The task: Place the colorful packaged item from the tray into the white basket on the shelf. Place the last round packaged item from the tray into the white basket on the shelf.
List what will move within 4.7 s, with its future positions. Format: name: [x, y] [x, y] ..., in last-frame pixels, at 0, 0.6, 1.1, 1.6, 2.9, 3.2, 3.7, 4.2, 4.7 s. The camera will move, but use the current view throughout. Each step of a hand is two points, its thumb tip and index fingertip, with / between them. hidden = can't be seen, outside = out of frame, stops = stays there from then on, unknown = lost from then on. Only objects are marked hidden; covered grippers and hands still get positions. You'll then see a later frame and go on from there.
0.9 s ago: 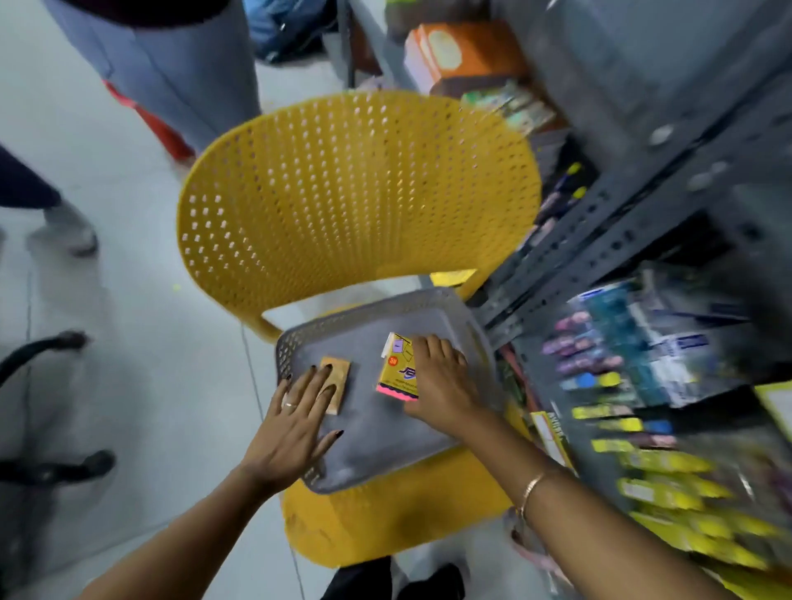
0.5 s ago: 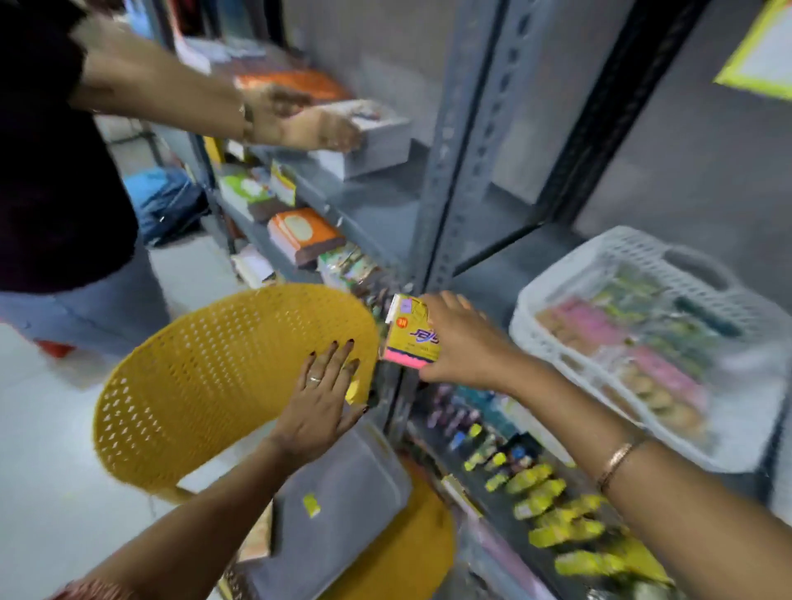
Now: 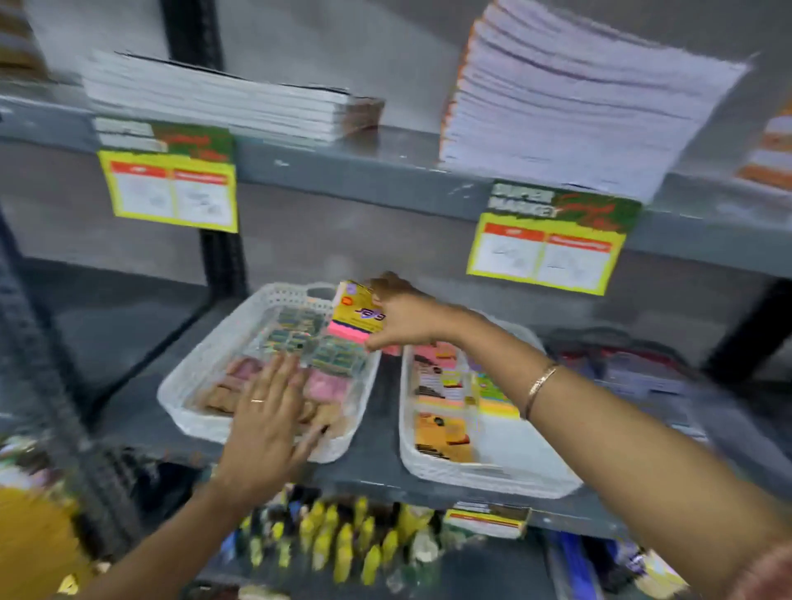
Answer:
yellow and pink sticky note pack: [356, 313] [512, 430] [509, 441] [508, 444] hidden hidden hidden hidden hidden
orange pack of round tan pieces: outside outside outside outside outside outside outside outside [120, 354]
left hand: [335, 409]/[311, 372] [471, 454]/[441, 426] [469, 452]/[437, 449] [469, 454]/[437, 447] outside outside outside outside [145, 487]/[120, 461]
right hand: [367, 345]/[367, 291] [516, 457]/[503, 394] [518, 465]/[498, 409] [517, 469]/[502, 414] outside outside outside outside [138, 378]/[152, 355]

